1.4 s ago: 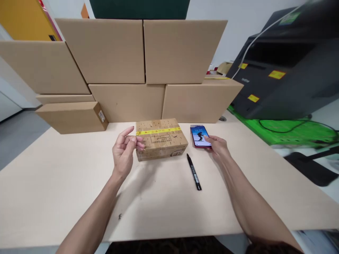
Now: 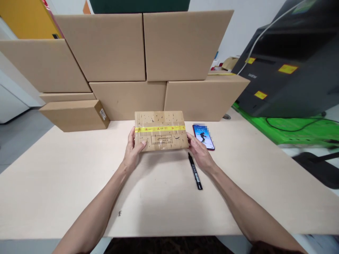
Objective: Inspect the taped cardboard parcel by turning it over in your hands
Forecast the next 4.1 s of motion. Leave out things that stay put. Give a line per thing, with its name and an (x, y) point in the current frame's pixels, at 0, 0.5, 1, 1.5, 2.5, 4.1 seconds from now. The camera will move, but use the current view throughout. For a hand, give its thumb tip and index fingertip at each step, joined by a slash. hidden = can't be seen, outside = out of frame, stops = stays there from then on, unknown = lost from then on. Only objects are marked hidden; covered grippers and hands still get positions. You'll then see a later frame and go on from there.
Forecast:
cardboard parcel with yellow tape: (161, 131) (170, 136) (171, 131) (162, 131) (184, 129) (166, 136)
left hand: (145, 139)/(136, 127) (143, 144)/(142, 128) (153, 152)/(149, 131) (148, 143)/(148, 132) (149, 148)/(146, 130) (141, 140)/(142, 124)
right hand: (190, 138)/(181, 133) (198, 144)/(188, 127) (190, 147)/(186, 131) (186, 149)/(183, 133) (192, 142)/(188, 134) (190, 144)/(185, 137)

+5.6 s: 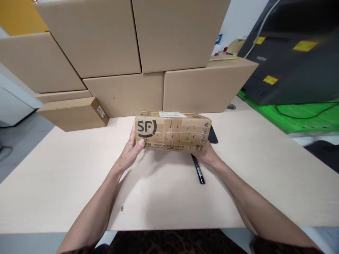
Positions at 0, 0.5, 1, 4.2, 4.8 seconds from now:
cardboard parcel with yellow tape: (173, 132) (172, 127) (161, 123) (176, 134) (165, 132)
left hand: (143, 139)/(142, 122) (124, 129)/(137, 129) (130, 132)/(133, 127) (145, 137)/(150, 136) (138, 131)/(138, 127)
right hand: (180, 151)/(187, 134) (184, 152)/(185, 128) (199, 131)/(194, 116) (215, 125)/(185, 124) (197, 135)/(187, 119)

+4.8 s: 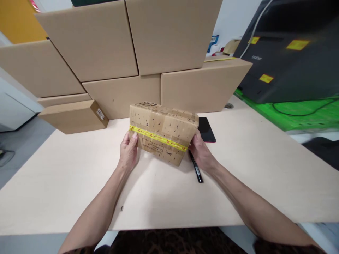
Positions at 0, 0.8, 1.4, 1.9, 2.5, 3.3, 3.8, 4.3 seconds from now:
cardboard parcel with yellow tape: (163, 133) (163, 128) (160, 137) (171, 123) (165, 126) (168, 132) (161, 127) (153, 131)
left hand: (136, 132)/(137, 128) (127, 131)/(134, 127) (118, 131)/(128, 122) (123, 130)/(133, 126) (128, 132)/(137, 125) unknown
right hand: (193, 134)/(184, 120) (173, 156)/(191, 118) unknown

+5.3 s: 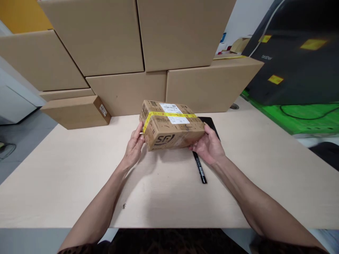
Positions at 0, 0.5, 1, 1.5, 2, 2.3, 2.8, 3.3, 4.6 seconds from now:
cardboard parcel with yellow tape: (171, 126) (171, 124) (165, 117) (172, 120) (170, 120) (169, 124) (168, 122) (171, 121) (173, 128)
left hand: (144, 137)/(142, 122) (153, 144)/(136, 120) (148, 137)/(140, 124) (148, 144)/(137, 118) (154, 149)/(139, 119) (154, 147)/(146, 124) (149, 144)/(146, 127) (151, 147)/(141, 119) (135, 131)/(144, 119)
right hand: (204, 122)/(193, 125) (213, 121)/(192, 128) (201, 133)/(195, 121) (203, 128)/(194, 121) (209, 126)/(196, 124) (210, 127)/(199, 121) (207, 133)/(201, 120) (205, 129)/(198, 125) (200, 130)/(201, 113)

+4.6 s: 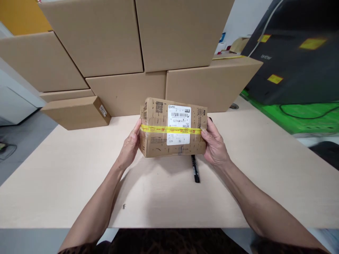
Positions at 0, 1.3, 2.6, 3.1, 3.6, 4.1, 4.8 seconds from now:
cardboard parcel with yellow tape: (173, 128) (161, 128) (172, 119) (166, 117) (169, 124) (165, 126) (171, 132)
left hand: (135, 131)/(143, 119) (125, 127)/(133, 114) (138, 139)/(141, 123) (146, 149)/(136, 118) (155, 149)/(146, 125) (154, 147)/(149, 136) (145, 137)/(151, 136)
right hand: (199, 129)/(200, 113) (191, 132)/(184, 128) (210, 127)/(197, 115) (204, 131)/(196, 121) (206, 130)/(200, 119) (205, 137)/(204, 121) (202, 149)/(204, 134)

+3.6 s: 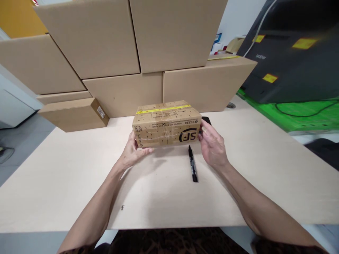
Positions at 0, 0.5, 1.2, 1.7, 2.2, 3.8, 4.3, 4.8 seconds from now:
cardboard parcel with yellow tape: (166, 125) (162, 127) (168, 133) (175, 131) (170, 127) (177, 132) (175, 137) (164, 138)
left hand: (153, 150)/(144, 126) (152, 148)/(147, 136) (143, 138)/(149, 136) (129, 135)/(150, 129) (139, 140)/(140, 120) (143, 139)/(149, 140) (149, 144)/(150, 141) (146, 172)/(129, 130)
right hand: (202, 130)/(197, 119) (202, 137)/(200, 121) (198, 149)/(199, 134) (207, 134)/(207, 112) (198, 126)/(190, 132) (211, 130)/(207, 110) (200, 143)/(208, 112) (188, 138)/(187, 120)

